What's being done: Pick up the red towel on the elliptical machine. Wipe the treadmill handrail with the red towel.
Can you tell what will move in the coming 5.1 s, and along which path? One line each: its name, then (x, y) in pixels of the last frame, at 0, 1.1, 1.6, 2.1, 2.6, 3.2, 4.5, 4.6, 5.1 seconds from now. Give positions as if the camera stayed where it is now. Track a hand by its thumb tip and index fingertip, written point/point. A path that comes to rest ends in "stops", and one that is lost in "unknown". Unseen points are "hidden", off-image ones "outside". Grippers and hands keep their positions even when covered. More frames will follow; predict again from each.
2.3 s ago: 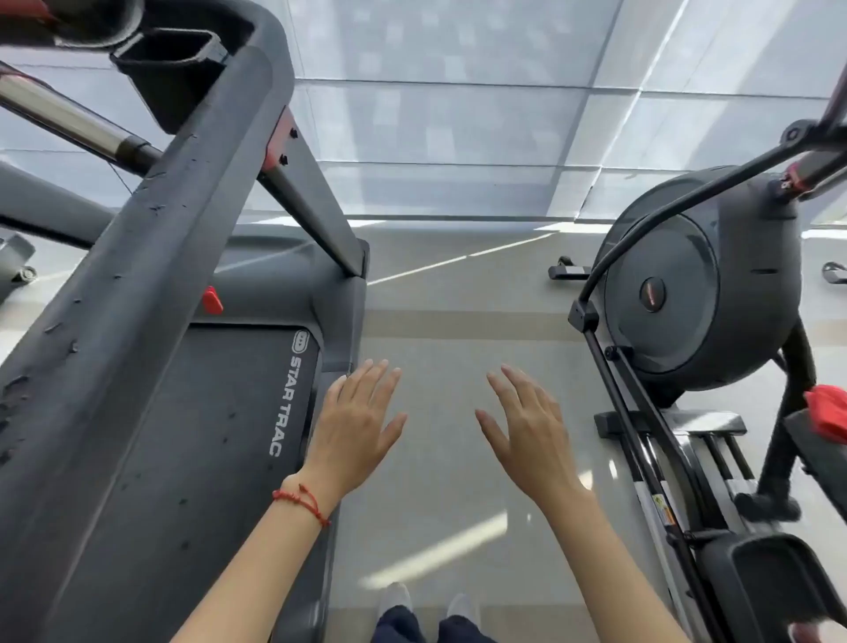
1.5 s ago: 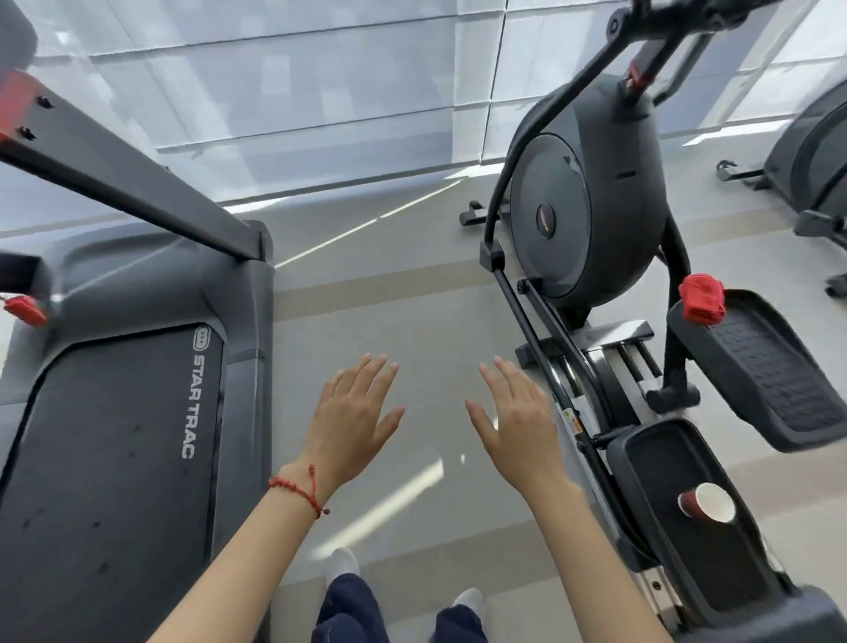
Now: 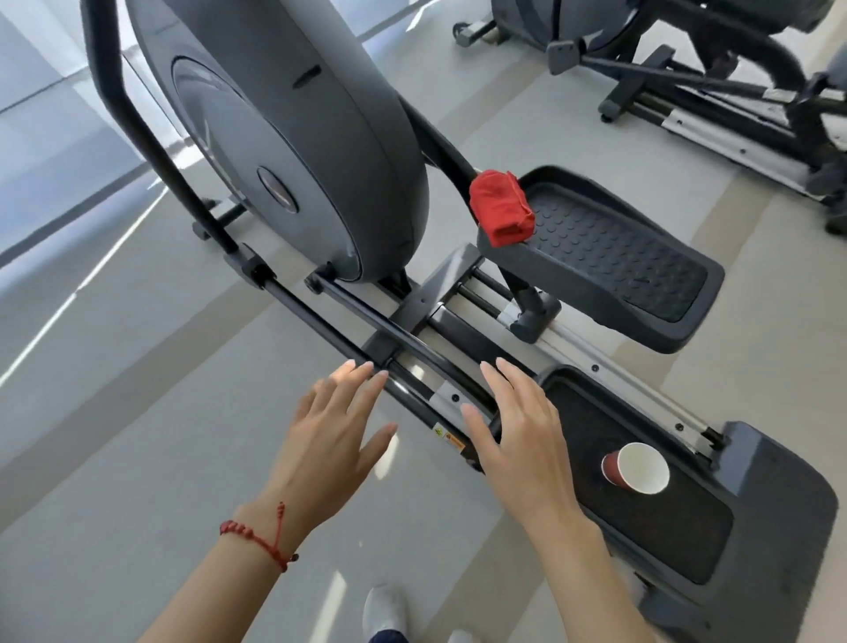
red towel: (502, 208) (502, 208) (494, 201) (492, 202) (485, 211) (493, 251) (256, 632) outside outside
left hand: (397, 410)/(379, 380) (477, 256)/(460, 244) (468, 226)/(454, 217) (457, 231)/(443, 224) (454, 224)/(439, 216) (447, 277)/(426, 265) outside outside unknown
right hand: (464, 400)/(477, 358) (519, 232)/(525, 221) (499, 196)/(516, 179) (489, 200)/(504, 174) (486, 209)/(495, 182) (492, 251)/(501, 221) outside/(228, 593) outside outside

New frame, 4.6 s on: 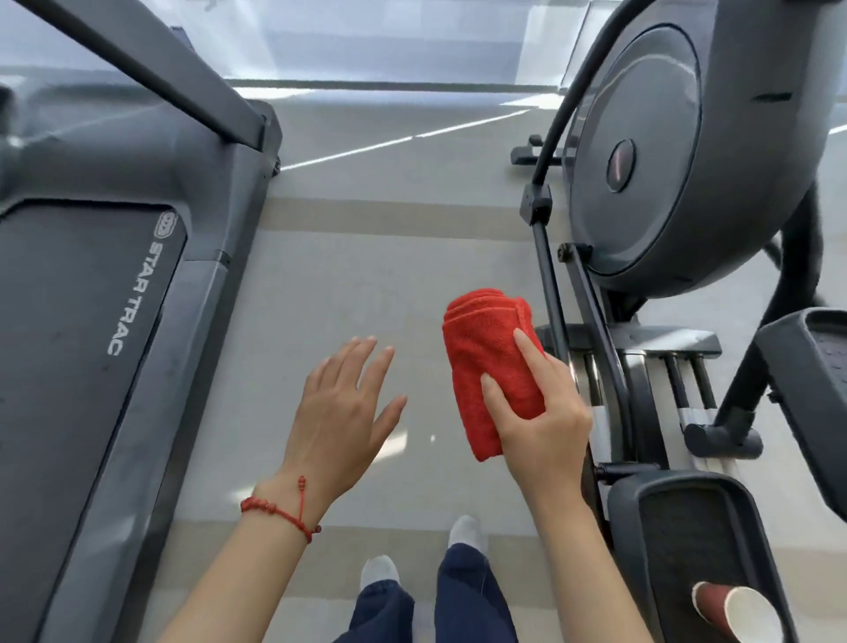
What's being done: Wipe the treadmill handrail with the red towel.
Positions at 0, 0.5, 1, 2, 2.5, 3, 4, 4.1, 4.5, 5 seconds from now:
red towel: (492, 369) (333, 379) (29, 478) hidden hidden hidden hidden hidden hidden hidden
left hand: (403, 375)/(380, 358) (208, 425)/(199, 405) outside unknown
right hand: (486, 376)/(515, 327) (337, 393)/(354, 310) (84, 488)/(45, 349) unknown

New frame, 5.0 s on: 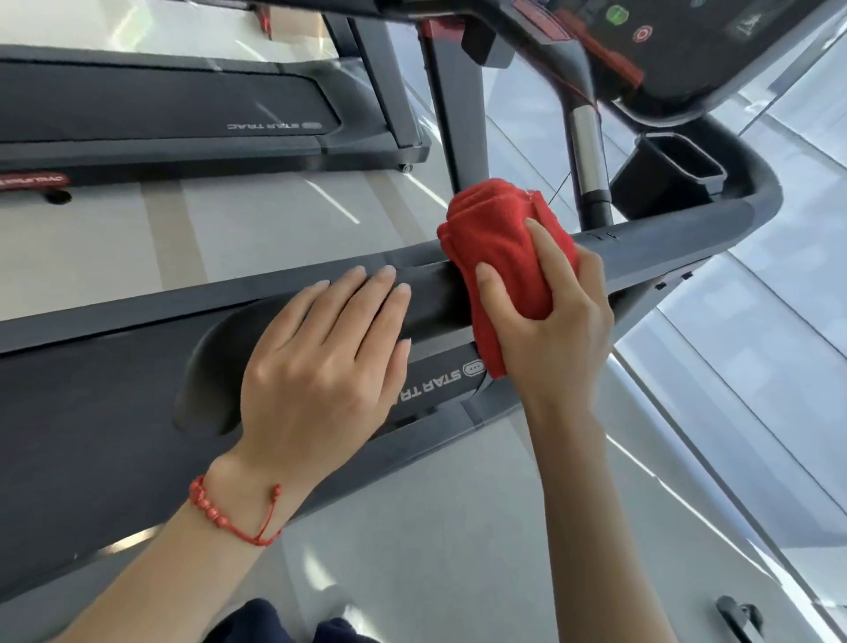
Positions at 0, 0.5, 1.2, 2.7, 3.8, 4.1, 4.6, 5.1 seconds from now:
red towel: (506, 265) (539, 261) (557, 257) (634, 236) (696, 225) (725, 217) (734, 214) (754, 209)
left hand: (389, 317)/(390, 279) (420, 313)/(408, 267) (475, 280)/(471, 260) (553, 255)/(537, 244) (634, 244)/(616, 228) (660, 242)/(646, 223) (660, 239)/(648, 221) (712, 229)/(696, 211)
right hand: (483, 263)/(529, 214) (519, 262)/(564, 217) (550, 260)/(575, 212) (630, 236)/(647, 196) (690, 227)/(703, 190) (720, 216)/(736, 184) (729, 213)/(744, 181) (750, 208)/(764, 180)

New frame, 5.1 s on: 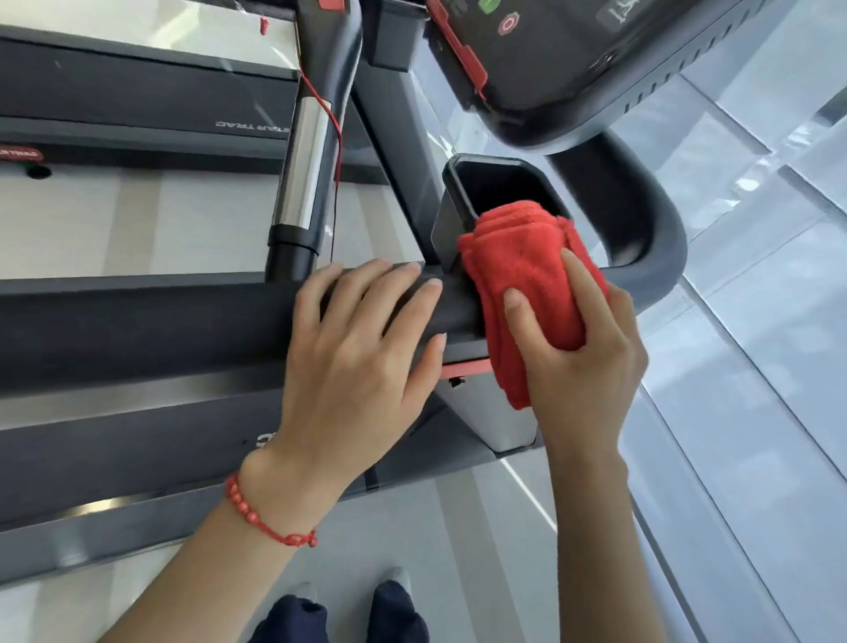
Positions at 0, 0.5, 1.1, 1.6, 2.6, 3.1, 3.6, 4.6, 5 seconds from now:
red towel: (531, 292) (551, 289) (571, 245) (503, 208) (541, 208) (565, 213) (563, 201) (615, 298) (618, 445)
left hand: (427, 315)/(418, 281) (442, 299)/(429, 282) (457, 276)/(440, 263) (446, 258)/(428, 257) (447, 262)/(430, 265) (444, 265)/(426, 265) (448, 264)/(433, 263) (474, 350)/(465, 317) (482, 489)/(468, 449)
right hand: (511, 290)/(560, 245) (539, 292)/(570, 238) (566, 260)/(589, 184) (494, 212)/(489, 149) (542, 193)/(531, 171) (566, 210)/(552, 174) (565, 194)/(552, 172) (621, 300)/(637, 239) (617, 456)/(630, 376)

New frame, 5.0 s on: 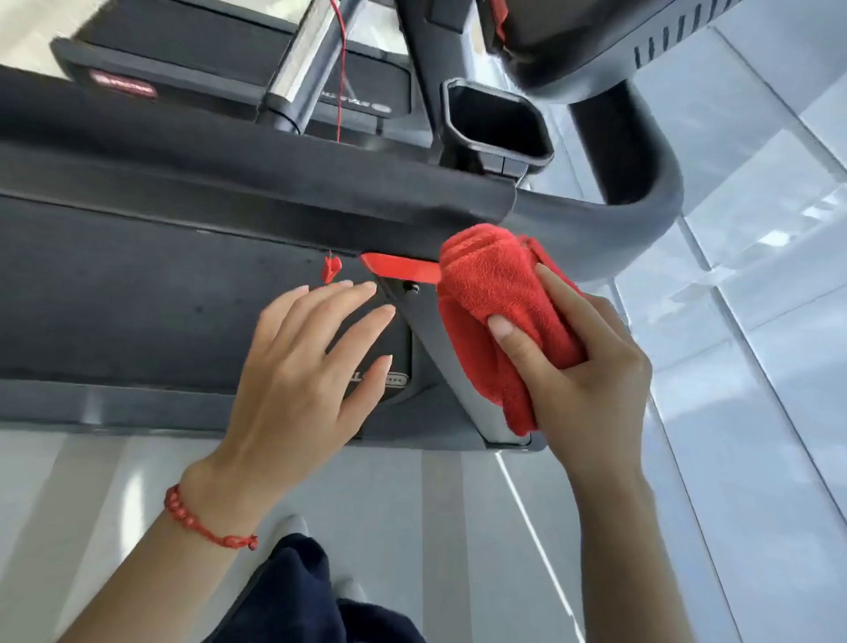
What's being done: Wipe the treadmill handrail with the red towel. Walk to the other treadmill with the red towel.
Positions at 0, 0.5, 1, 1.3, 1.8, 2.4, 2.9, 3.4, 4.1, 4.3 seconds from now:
red towel: (504, 320) (392, 451) outside outside outside outside outside hidden hidden hidden
left hand: (374, 338)/(374, 305) (258, 534)/(241, 484) outside outside outside outside unknown
right hand: (495, 321)/(534, 260) (379, 465)/(401, 391) outside outside outside outside outside unknown

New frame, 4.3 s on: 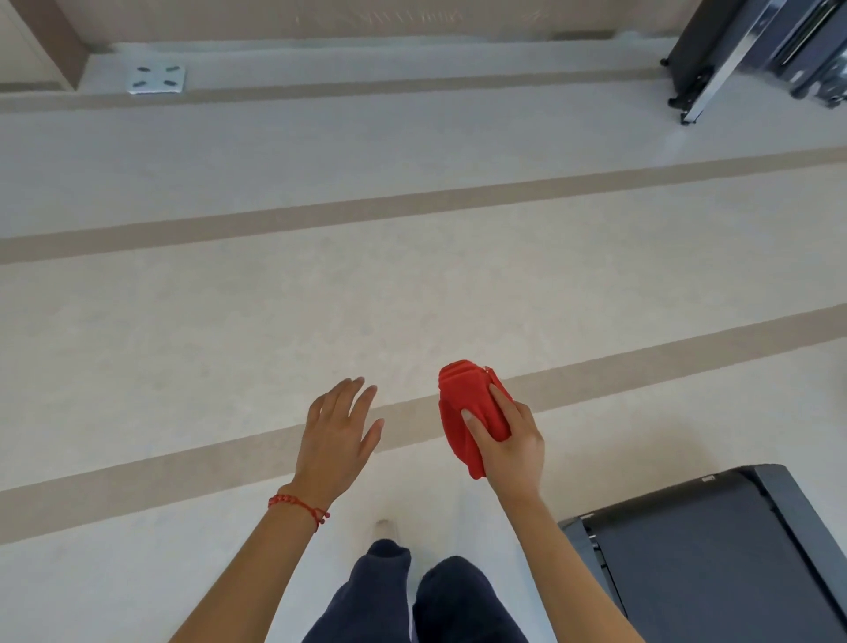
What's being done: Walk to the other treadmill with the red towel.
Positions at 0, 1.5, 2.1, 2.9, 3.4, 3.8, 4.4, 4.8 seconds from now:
red towel: (472, 410) (596, 251) (700, 264) outside outside outside outside outside
left hand: (380, 404)/(368, 398) (555, 213)/(550, 216) (659, 225)/(651, 229) (804, 201)/(789, 208) outside outside outside outside
right hand: (467, 412)/(494, 380) (595, 244)/(620, 250) (700, 257)/(725, 268) outside outside outside outside outside

